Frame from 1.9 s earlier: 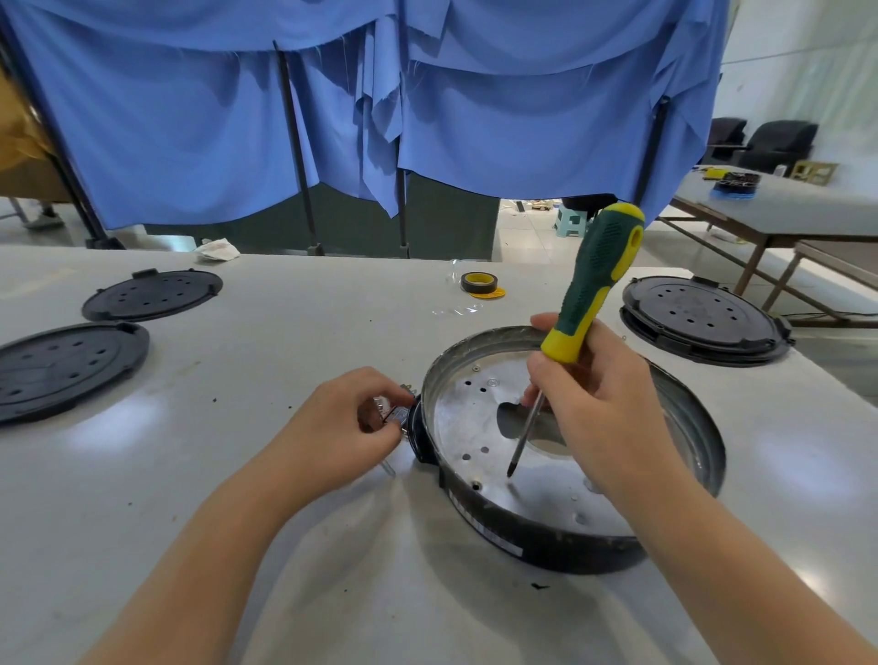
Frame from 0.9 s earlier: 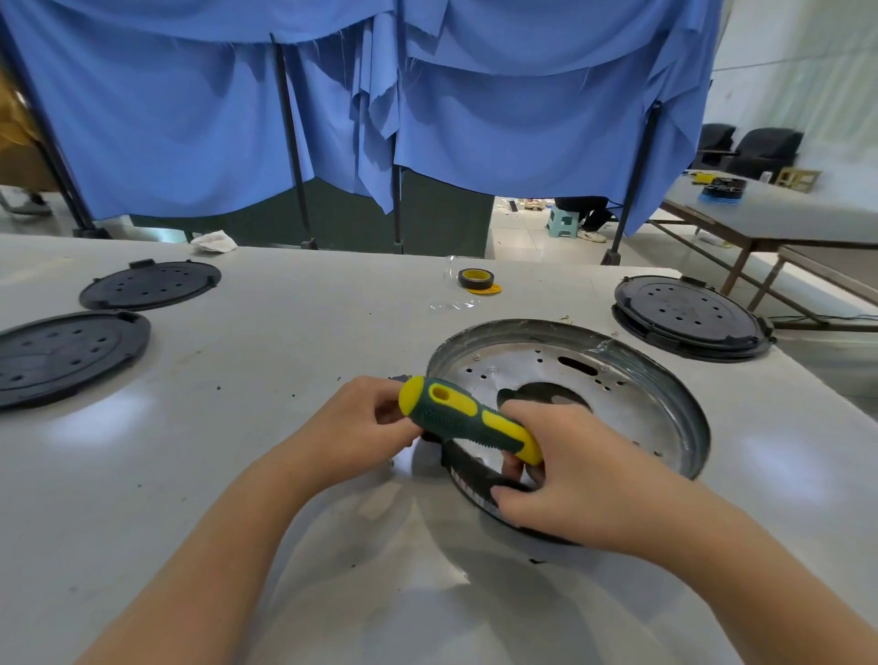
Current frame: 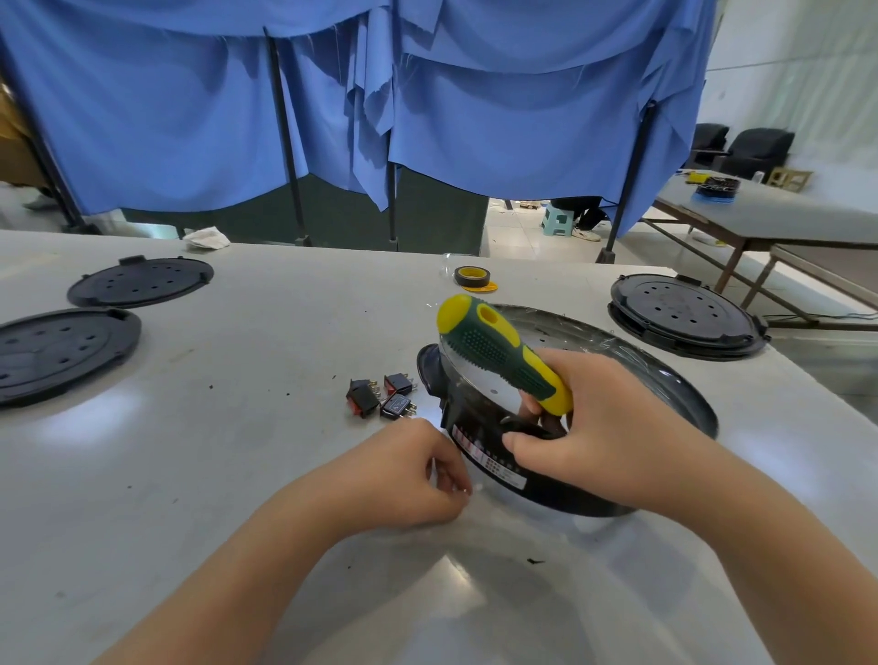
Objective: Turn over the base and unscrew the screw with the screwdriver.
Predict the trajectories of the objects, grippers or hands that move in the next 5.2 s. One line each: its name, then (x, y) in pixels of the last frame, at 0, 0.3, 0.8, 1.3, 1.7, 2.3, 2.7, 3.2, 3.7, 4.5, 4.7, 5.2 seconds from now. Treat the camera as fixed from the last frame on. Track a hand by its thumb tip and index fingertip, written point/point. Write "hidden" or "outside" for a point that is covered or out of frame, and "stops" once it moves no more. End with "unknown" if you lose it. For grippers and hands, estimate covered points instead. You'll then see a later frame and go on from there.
green and yellow screwdriver: (519, 365) (501, 381) (478, 426) (529, 323) (578, 326) (640, 330) (649, 332) (628, 345) (605, 344) (614, 341) (626, 328) (588, 347)
round black cooker base with metal plate: (569, 409) (567, 414) (564, 423) (552, 425) (544, 441) (531, 426) (534, 420) (529, 430) (531, 428) (567, 430) stops
long silver screw: (465, 491) (390, 462) (386, 452) (392, 447) (399, 442) stops
left hand: (462, 495)/(477, 496) (387, 438)/(389, 445) (378, 419)/(374, 431) (444, 383)/(447, 348) (411, 373)/(428, 340) (416, 407)/(412, 349) (443, 434)/(449, 366) (423, 414)/(423, 352) (424, 407)/(424, 345) (510, 440)/(527, 468) (510, 441)/(535, 447) (570, 443)/(594, 443)
right hand: (505, 435)/(536, 421) (494, 451)/(516, 435) (489, 482)/(507, 465) (531, 312)/(509, 344) (587, 318)/(550, 308) (651, 323)/(606, 311) (663, 326)/(624, 310) (643, 337)/(603, 322) (619, 340)/(571, 323) (539, 357)/(612, 393) (572, 371)/(626, 373) (553, 341)/(538, 363)

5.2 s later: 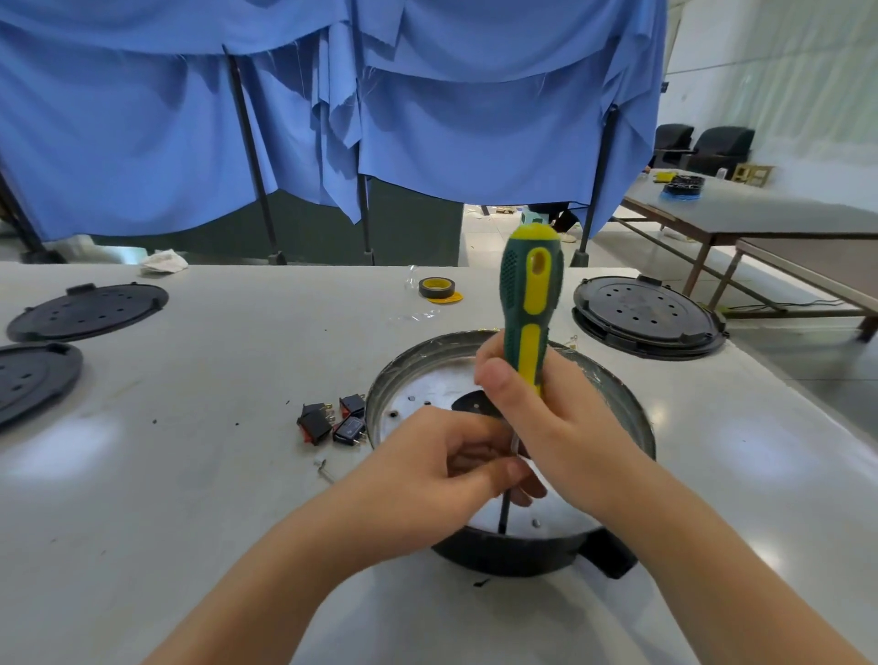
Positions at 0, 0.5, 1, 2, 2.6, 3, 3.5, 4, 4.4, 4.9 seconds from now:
left hand: (512, 463)/(538, 461) (511, 464)/(532, 465) (514, 472)/(532, 479) (512, 471)/(527, 472) (525, 476)/(544, 459) (529, 485)/(516, 479) (515, 467)/(543, 459) (515, 467)/(538, 459) (529, 476)/(533, 467) (539, 489)/(508, 471)
right hand: (477, 363)/(472, 382) (513, 378)/(522, 352) (487, 392)/(505, 371) (520, 377)/(493, 350) (530, 389)/(494, 357) (510, 422)/(486, 374) (525, 384)/(484, 354) (533, 373)/(494, 352) (526, 384)/(495, 354) (513, 400)/(487, 363)

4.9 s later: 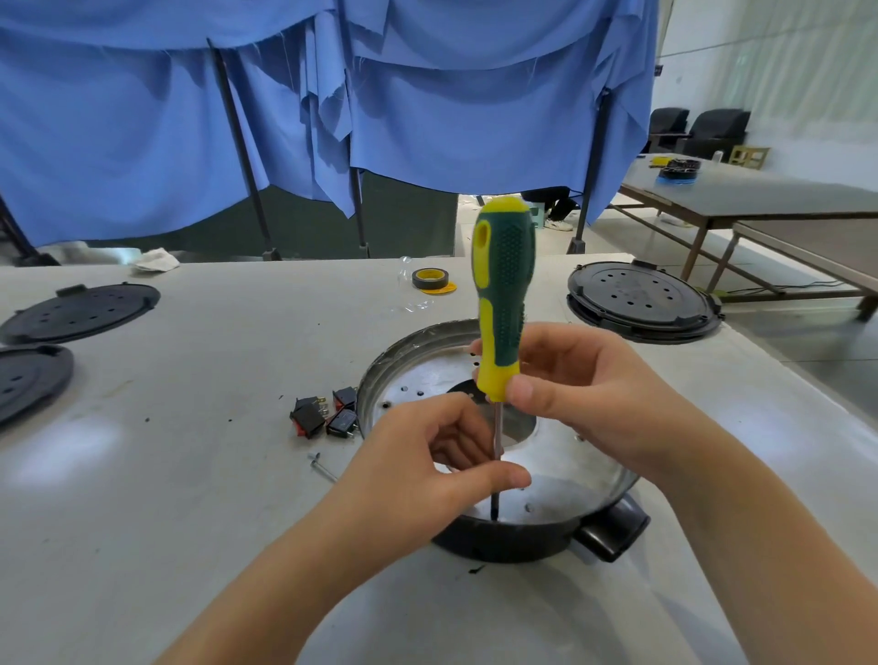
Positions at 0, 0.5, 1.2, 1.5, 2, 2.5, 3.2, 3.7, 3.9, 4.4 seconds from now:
left hand: (531, 474)/(500, 458) (518, 471)/(508, 464) (523, 470)/(504, 463) (512, 465)/(515, 461) (522, 471)/(501, 462) (506, 462)/(526, 454) (520, 465)/(501, 462) (510, 465)/(512, 453) (518, 462)/(508, 448) (524, 471)/(502, 458)
right hand: (501, 385)/(475, 348) (497, 379)/(462, 352) (496, 382)/(474, 348) (505, 361)/(466, 337) (497, 377)/(463, 350) (510, 364)/(467, 341) (503, 370)/(465, 333) (502, 363)/(466, 322) (506, 377)/(473, 334) (498, 387)/(477, 342)

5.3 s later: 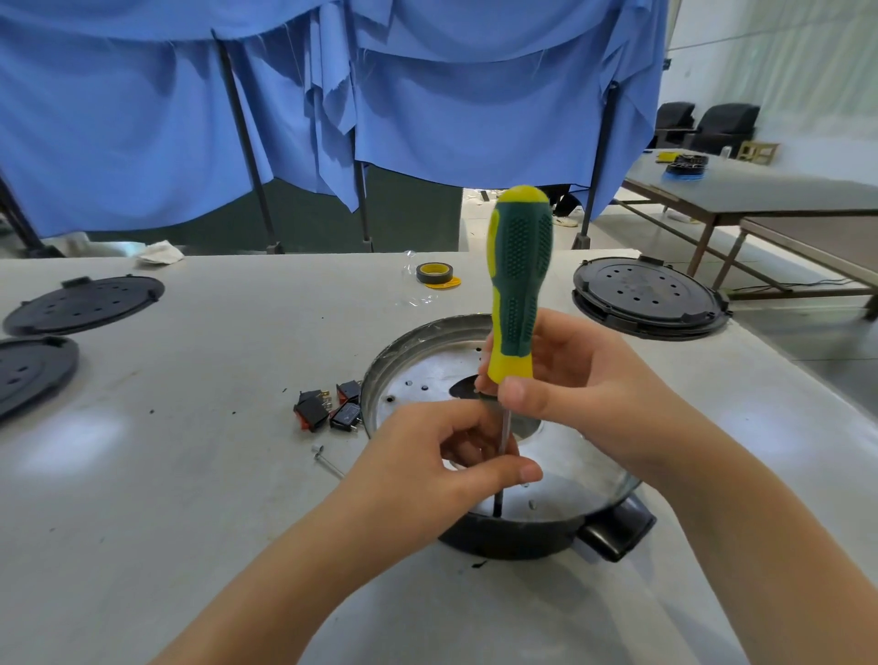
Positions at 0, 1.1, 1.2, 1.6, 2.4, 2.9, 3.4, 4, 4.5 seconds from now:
green and yellow screwdriver: (513, 339) (522, 312) (519, 318) (519, 318) (522, 317) (521, 317) (585, 276) (537, 323) (529, 331)
left hand: (542, 465)/(523, 461) (513, 503)/(504, 503) (515, 502)/(506, 506) (514, 500)/(500, 503) (514, 498)/(493, 493) (523, 512)/(498, 509) (520, 476)/(502, 489) (465, 457)/(505, 464) (461, 460)/(509, 466)
right hand: (497, 388)/(481, 356) (522, 334)/(512, 342) (515, 337)/(508, 345) (515, 336)/(509, 344) (520, 335)/(512, 345) (518, 334)/(509, 343) (571, 293)/(545, 286) (536, 317)/(504, 318) (526, 323)/(494, 325)

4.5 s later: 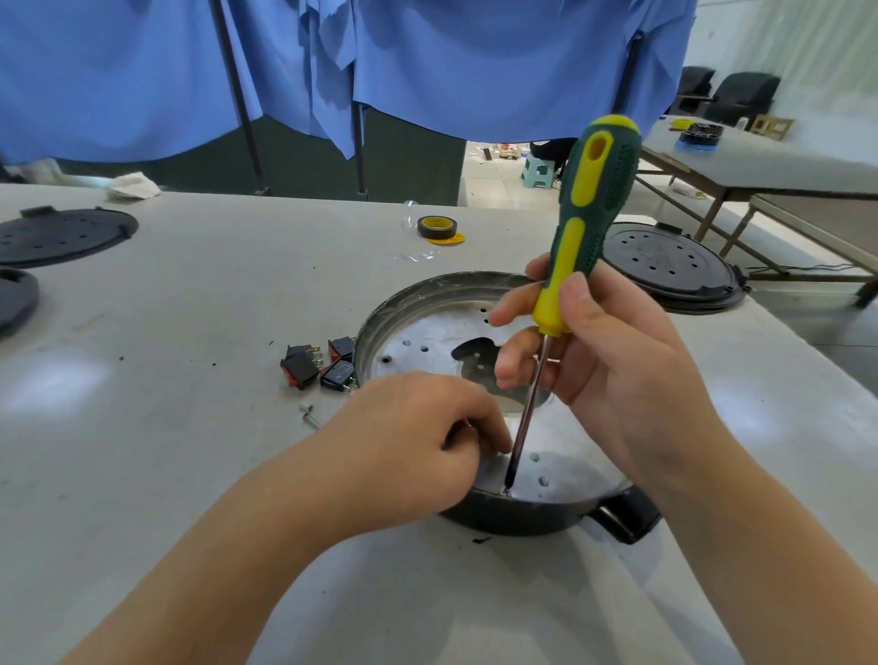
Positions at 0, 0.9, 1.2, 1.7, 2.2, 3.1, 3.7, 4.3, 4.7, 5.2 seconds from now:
green and yellow screwdriver: (562, 288) (530, 289) (537, 292) (546, 295) (547, 293) (541, 294) (553, 298) (547, 297) (527, 295) (547, 298)
left hand: (468, 430)/(520, 439) (502, 404)/(552, 398) (541, 418)/(554, 405) (536, 418)/(559, 412) (541, 411)/(558, 402) (554, 423)/(553, 410) (535, 409)/(562, 393) (531, 400)/(551, 398) (556, 416)/(518, 401) (538, 415)/(554, 406)
right hand: (560, 278)/(520, 279) (534, 334)/(494, 270) (537, 312)/(501, 271) (557, 300)/(503, 273) (559, 303)/(519, 268) (533, 333)/(520, 281) (552, 293)/(517, 270) (556, 302)/(513, 264) (534, 331)/(529, 271) (548, 311)/(527, 254)

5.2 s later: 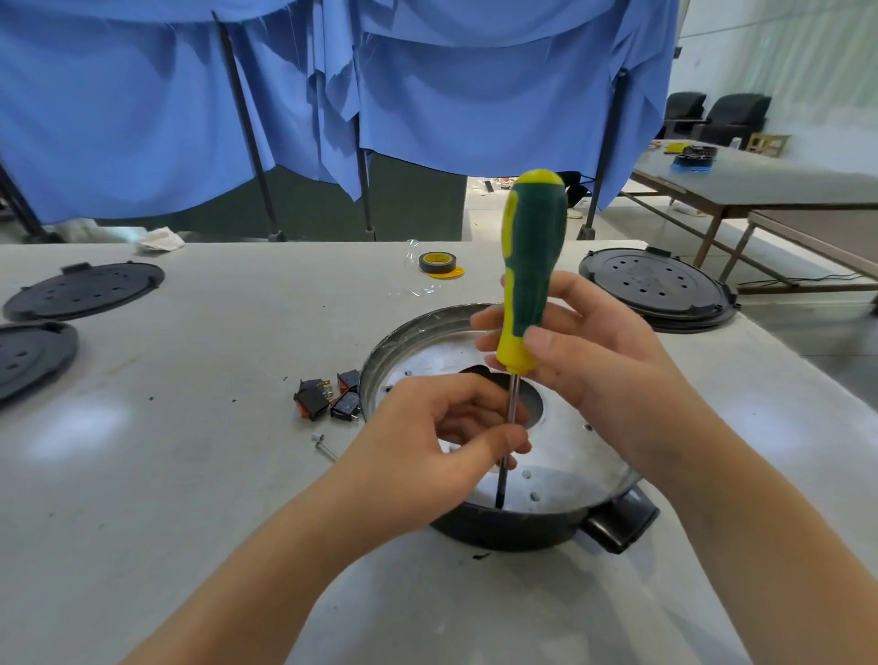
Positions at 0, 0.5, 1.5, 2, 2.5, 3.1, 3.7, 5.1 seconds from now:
green and yellow screwdriver: (520, 329) (513, 327) (529, 331) (567, 296) (508, 313) (475, 354) (476, 355) (516, 501)
round black cooker base with metal plate: (502, 425) (502, 425) (502, 425) (502, 425) (502, 425) (521, 424) (515, 424) (502, 427)
left hand: (522, 433)/(533, 424) (521, 429)/(526, 426) (534, 441)/(523, 433) (506, 385)/(529, 410) (526, 501)/(512, 491) (507, 491)/(510, 497) (430, 393)/(438, 374) (373, 469)/(366, 486)
right hand: (520, 340)/(500, 292) (511, 342)/(498, 286) (521, 340)/(485, 299) (578, 289)/(540, 263) (507, 333)/(494, 321) (488, 374)/(465, 344) (481, 371)/(465, 354) (509, 536)/(557, 505)

